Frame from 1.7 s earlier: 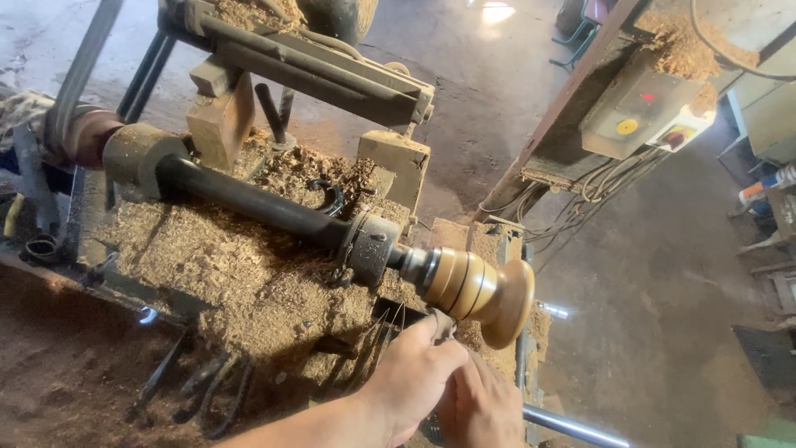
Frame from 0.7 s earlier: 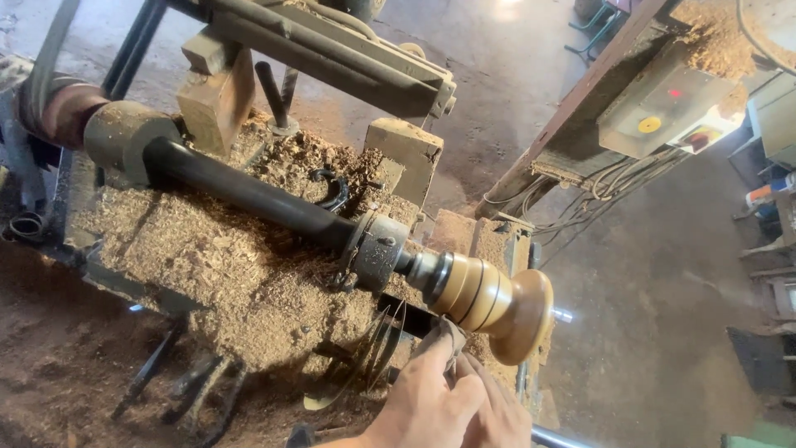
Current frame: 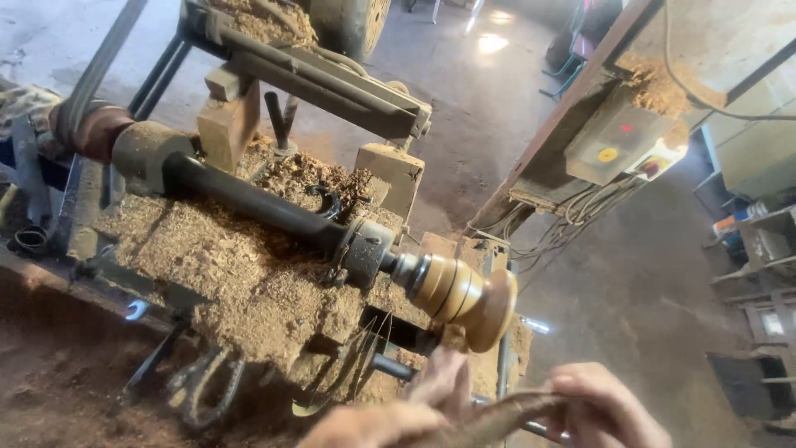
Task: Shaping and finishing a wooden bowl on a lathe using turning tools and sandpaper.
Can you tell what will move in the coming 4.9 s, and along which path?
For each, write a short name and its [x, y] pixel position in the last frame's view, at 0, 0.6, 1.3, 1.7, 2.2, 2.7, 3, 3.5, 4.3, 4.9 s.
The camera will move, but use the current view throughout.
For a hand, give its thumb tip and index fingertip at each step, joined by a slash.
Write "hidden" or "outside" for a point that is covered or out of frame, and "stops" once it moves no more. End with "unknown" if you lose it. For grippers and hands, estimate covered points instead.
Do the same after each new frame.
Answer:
brown sandpaper strip: [504, 413] [520, 387] [439, 275] [473, 276] [492, 298] [494, 319] [485, 325] [485, 327] [496, 328] [510, 339]
left hand: [427, 429]/[438, 391] [448, 443]/[455, 366] [413, 370]/[424, 308] [447, 366]/[453, 314] [461, 372]/[471, 317] [455, 360]/[474, 317] [460, 352]/[476, 308] [458, 344]/[466, 346] [460, 342]/[476, 334] [502, 362]/[518, 345]
right hand: [544, 407]/[534, 386] [552, 308]/[577, 355] [419, 236]/[428, 238] [452, 241]/[457, 242] [499, 245]/[501, 249] [502, 345]/[493, 350] [472, 354]/[481, 373] [479, 353]/[489, 384] [496, 352]/[489, 374] [506, 334]/[488, 342]

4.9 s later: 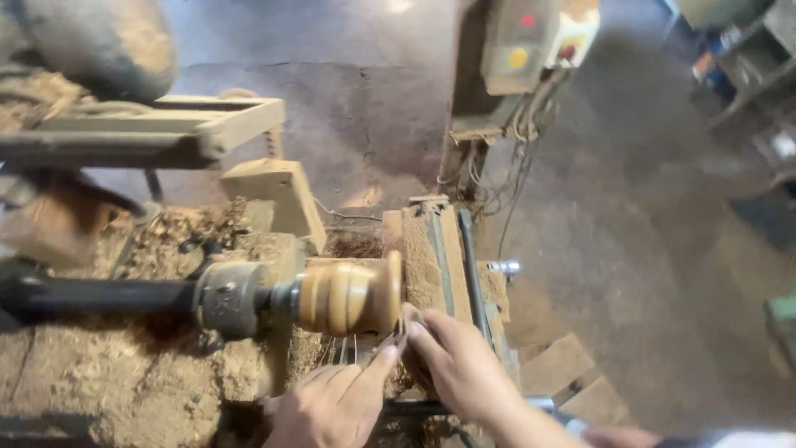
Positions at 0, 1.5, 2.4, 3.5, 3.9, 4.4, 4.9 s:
brown sandpaper strip: [404, 333] [410, 355] [382, 361] [370, 313] [375, 363] [397, 355] [387, 357]
left hand: [384, 372]/[394, 347] [407, 387]/[430, 383] [348, 414]/[359, 421] [331, 365]/[355, 340] [345, 411]/[368, 387] [381, 396]/[406, 391] [381, 396]/[402, 382]
right hand: [407, 325]/[400, 336] [409, 323]/[410, 343] [392, 331]/[376, 348] [392, 302]/[396, 328] [379, 339]/[382, 354] [399, 324]/[407, 342] [399, 315]/[405, 332]

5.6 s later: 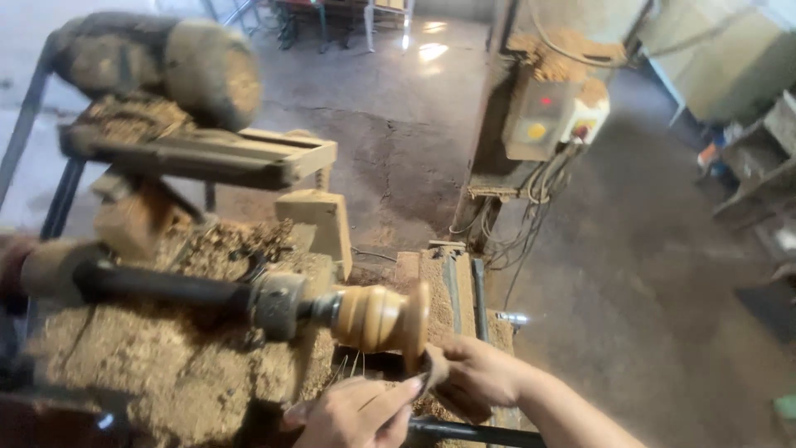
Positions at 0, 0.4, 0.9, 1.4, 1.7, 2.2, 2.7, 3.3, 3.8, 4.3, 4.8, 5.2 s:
brown sandpaper strip: [433, 368] [420, 350] [395, 311] [386, 310] [391, 308] [361, 313] [403, 307] [398, 310] [384, 359] [381, 351] [365, 351] [348, 346]
left hand: [404, 395]/[418, 382] [359, 403]/[375, 355] [385, 411]/[377, 362] [369, 387]/[356, 346] [381, 410]/[362, 353] [353, 405]/[343, 354] [394, 408]/[390, 356] [373, 390]/[378, 346] [366, 387]/[366, 421] [363, 382]/[359, 421] [347, 382]/[352, 398] [342, 377]/[344, 389]
right hand: [426, 365]/[428, 389] [440, 303]/[447, 313] [386, 259]/[404, 270] [374, 258]/[386, 267] [375, 257]/[385, 265] [357, 251]/[376, 261] [405, 253]/[413, 263] [410, 247]/[417, 263] [386, 414]/[385, 355] [372, 409]/[376, 342] [358, 402]/[357, 353] [345, 404]/[346, 337]

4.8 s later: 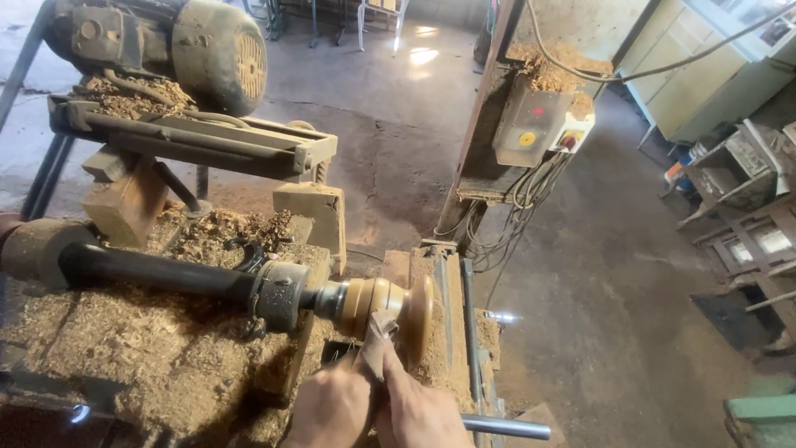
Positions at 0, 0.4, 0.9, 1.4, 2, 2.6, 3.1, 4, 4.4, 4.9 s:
brown sandpaper strip: [377, 341] [359, 336] [356, 338] [355, 339] [383, 351] [382, 345] [362, 338] [372, 346] [349, 309] [357, 290]
left hand: [354, 373]/[358, 389] [350, 367]/[351, 380] [347, 370]/[358, 371] [341, 366]/[357, 370] [365, 370]/[361, 399] [359, 374]/[361, 393] [359, 357]/[361, 369] [345, 385]/[348, 338] [332, 369]/[311, 329] [342, 371]/[327, 317]
right hand: [375, 389]/[375, 341] [362, 392]/[363, 325] [361, 392]/[359, 330] [367, 402]/[357, 337] [388, 413]/[383, 344] [384, 402]/[381, 329] [370, 400]/[380, 330] [393, 327]/[379, 306] [345, 261]/[335, 263] [345, 257]/[338, 258]

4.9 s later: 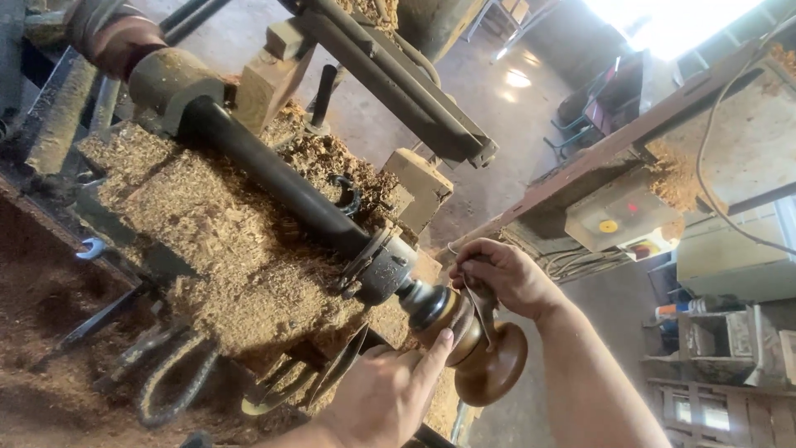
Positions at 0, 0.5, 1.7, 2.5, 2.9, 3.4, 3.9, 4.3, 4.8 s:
brown sandpaper strip: [474, 311] [486, 322] [514, 369] [494, 387] [495, 387] [506, 397] [514, 417] [519, 420] [516, 434]
left hand: [425, 381]/[450, 327] [435, 383]/[460, 337] [463, 396]/[485, 381] [465, 398]/[474, 395] [465, 398]/[476, 397] [466, 408]/[502, 389] [489, 431]/[527, 423] outside/[513, 437] outside
right hand: [465, 267]/[456, 263] [486, 274]/[476, 272] [560, 378]/[554, 361] [501, 411]/[509, 403] [500, 411]/[510, 402] [503, 406]/[500, 393] [510, 410]/[495, 397] [524, 412]/[520, 403] [532, 418]/[525, 406]

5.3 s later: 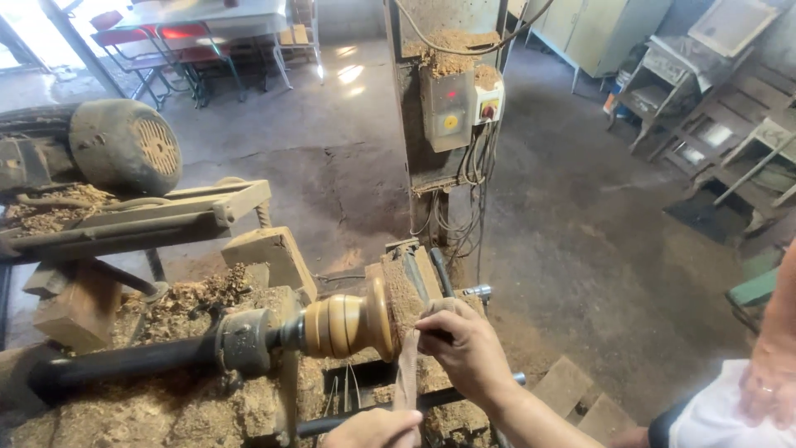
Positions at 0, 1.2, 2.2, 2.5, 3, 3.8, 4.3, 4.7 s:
brown sandpaper strip: [407, 367] [400, 377] [424, 378] [425, 380] [412, 387] [393, 395] [346, 330] [350, 325]
left hand: [414, 424]/[423, 419] [422, 447]/outside [447, 423]/[452, 408] [439, 432]/[451, 422] [419, 432]/[428, 426] outside/[376, 374] [338, 388]/[343, 341] [335, 372]/[346, 328]
right hand: [413, 344]/[411, 332] [409, 332]/[400, 326] [406, 337]/[401, 343] [411, 339]/[411, 341] [397, 333]/[384, 333] [404, 353]/[404, 346] [344, 303]/[341, 306] [335, 307]/[349, 308]

